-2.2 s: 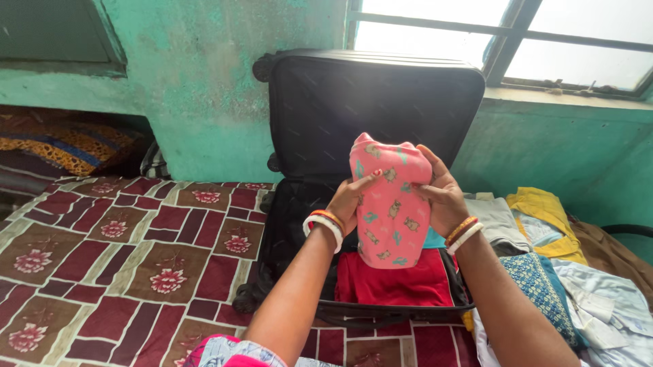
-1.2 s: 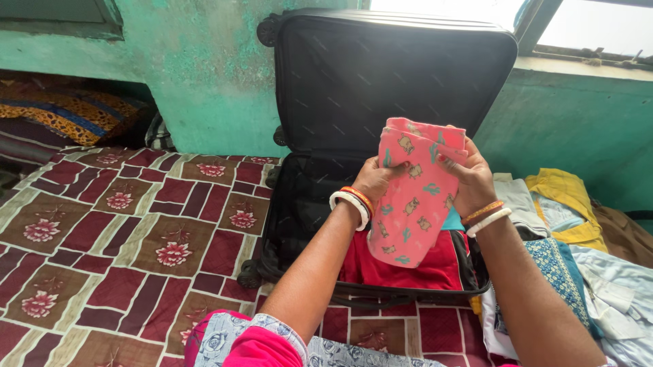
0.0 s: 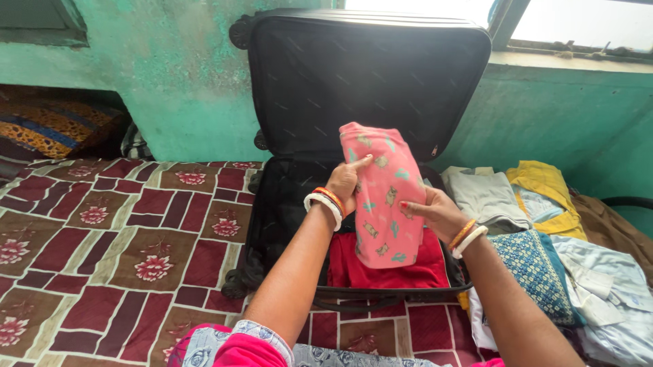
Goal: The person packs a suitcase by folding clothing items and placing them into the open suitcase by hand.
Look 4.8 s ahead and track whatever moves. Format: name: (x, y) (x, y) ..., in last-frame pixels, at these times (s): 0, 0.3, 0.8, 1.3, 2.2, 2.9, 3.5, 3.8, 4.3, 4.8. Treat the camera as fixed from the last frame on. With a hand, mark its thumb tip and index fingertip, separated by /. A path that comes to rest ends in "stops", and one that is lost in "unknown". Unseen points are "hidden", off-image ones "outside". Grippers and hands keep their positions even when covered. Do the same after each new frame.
pink printed garment: (386, 196) (399, 210) (415, 212) (424, 211) (458, 217) (536, 230) (604, 252) (635, 251) (611, 292) (605, 295)
left hand: (370, 156)/(380, 157) (383, 172)/(389, 173) (406, 211)/(404, 182) (419, 213)/(409, 175) (445, 214)/(435, 179) (521, 226)/(498, 191) (591, 251)/(569, 208) (612, 261)/(586, 206) (627, 329)/(589, 261) (617, 342)/(593, 286)
right hand: (405, 206)/(396, 194) (420, 193)/(415, 175) (428, 204)/(429, 174) (437, 209)/(436, 172) (477, 216)/(474, 182) (559, 226)/(557, 189) (633, 252)/(629, 216) outside (634, 306)/(636, 287) (632, 284)/(629, 281)

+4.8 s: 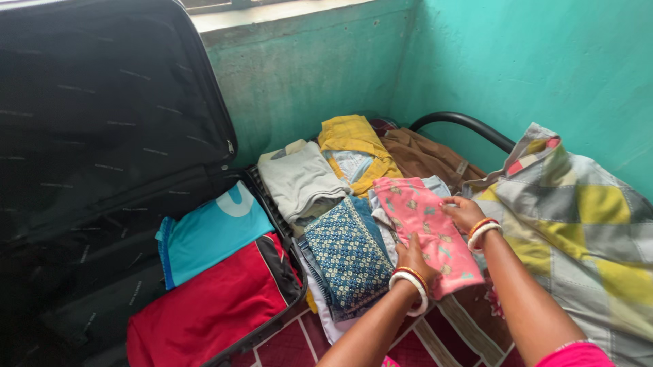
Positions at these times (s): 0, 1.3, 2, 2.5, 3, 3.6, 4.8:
pink printed garment: (426, 230) (423, 223) (414, 223) stops
left hand: (440, 278)/(412, 232) (451, 282)/(425, 248) (415, 266)/(407, 243) (360, 255)/(354, 230) (281, 269)/(278, 251) (218, 298)/(215, 279) (182, 312)/(182, 293)
right hand: (442, 209)/(441, 205) (434, 248)/(432, 223) (412, 238)/(412, 217) (366, 233)/(361, 216) (287, 256)/(279, 243) (231, 285)/(222, 274) (198, 284)/(196, 272)

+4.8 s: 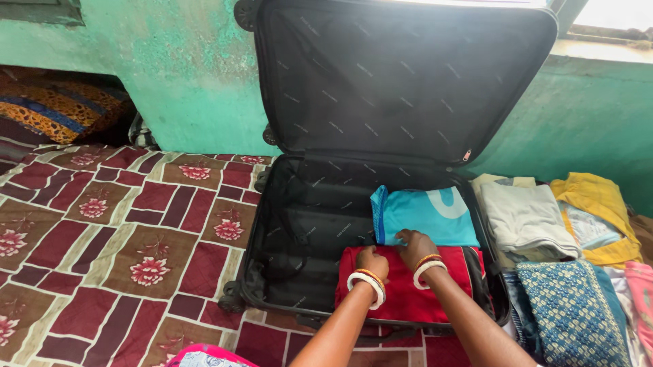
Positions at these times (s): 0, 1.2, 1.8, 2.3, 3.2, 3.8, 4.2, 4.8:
red drawstring shorts: (406, 285) (407, 287) (414, 263) (405, 230) (392, 240) (391, 222) (406, 221) (404, 232)
left hand: (378, 261)/(377, 246) (383, 271)/(394, 271) (387, 259)/(410, 279) (390, 255)/(408, 262) (355, 199)/(371, 195) (380, 209)/(391, 211) (374, 208)/(381, 209) (329, 207)/(343, 201)
right hand: (398, 247)/(398, 237) (401, 286)/(400, 252) (422, 270)/(427, 246) (430, 248)/(440, 221) (419, 227)/(413, 214) (395, 205)/(391, 205) (413, 207)/(411, 198) (460, 217)/(455, 208)

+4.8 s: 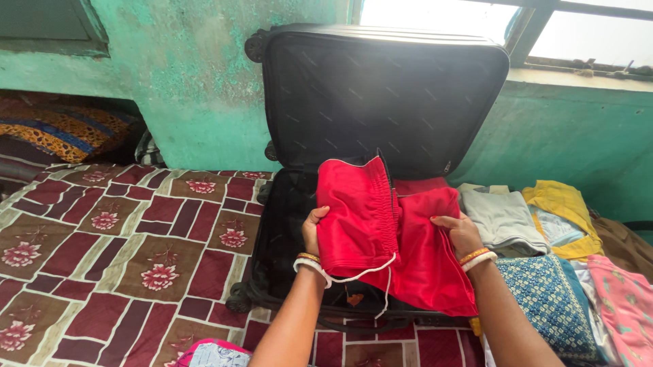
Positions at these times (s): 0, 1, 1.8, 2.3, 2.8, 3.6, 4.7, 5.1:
red drawstring shorts: (390, 232) (379, 214) (400, 186) (403, 190) (387, 209) (376, 209) (375, 158) (401, 188)
left hand: (325, 210)/(337, 205) (352, 191)/(360, 190) (373, 177)/(372, 164) (389, 155)/(378, 129) (389, 137)/(394, 134) (378, 157)/(388, 159) (364, 190)/(386, 194) (360, 168)/(381, 167)
right hand: (438, 219)/(433, 211) (412, 191)/(400, 201) (418, 127)/(414, 121) (407, 131)/(401, 125) (409, 123)/(393, 144) (396, 150)/(408, 108) (432, 99)/(431, 89) (503, 198)/(468, 178)

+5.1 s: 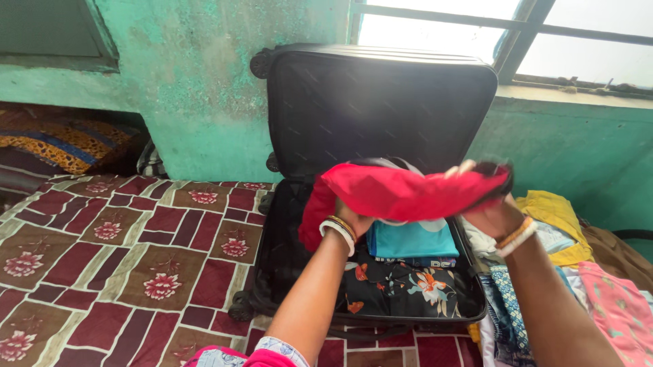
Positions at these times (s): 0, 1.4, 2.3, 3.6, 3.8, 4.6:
red drawstring shorts: (398, 194) (372, 221) (378, 210) (387, 209) (388, 211) (388, 221)
left hand: (358, 175)/(378, 175) (343, 185)/(355, 179) (335, 198)/(343, 186) (330, 185)/(310, 156) (331, 182)/(329, 158) (334, 167)/(327, 168)
right hand: (495, 200)/(462, 182) (437, 171)/(426, 173) (441, 161)/(436, 148) (443, 193)/(441, 157) (439, 195)/(441, 169) (454, 184)/(460, 167)

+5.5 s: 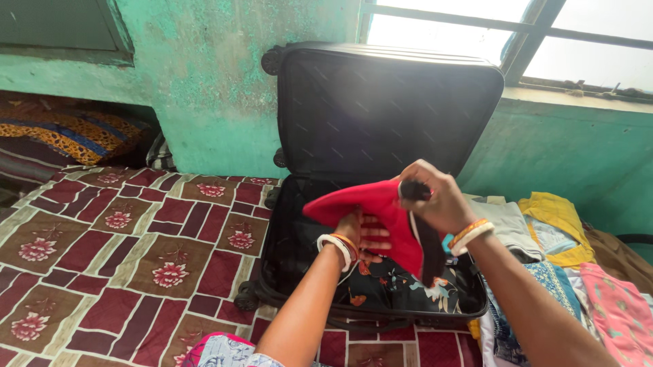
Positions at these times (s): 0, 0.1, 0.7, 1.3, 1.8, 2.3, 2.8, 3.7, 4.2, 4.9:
red drawstring shorts: (393, 216) (377, 215) (374, 214) (387, 218) (392, 222) (398, 221) (398, 221) (403, 199) (403, 211) (399, 214)
left hand: (357, 206)/(379, 222) (359, 205)/(380, 214) (349, 188)/(368, 185) (362, 187)/(383, 188) (373, 194)/(393, 200) (384, 200)/(390, 202) (375, 181)/(386, 186) (383, 179)/(399, 189) (390, 200)/(396, 202) (373, 180)/(389, 189)
right hand: (399, 201)/(403, 181) (393, 222)/(397, 200) (404, 195)/(400, 190) (420, 184)/(402, 194) (411, 207)/(400, 206) (426, 211)/(430, 203) (435, 203)/(418, 196) (436, 168)/(417, 166) (432, 159)/(421, 162) (436, 157)/(419, 171)

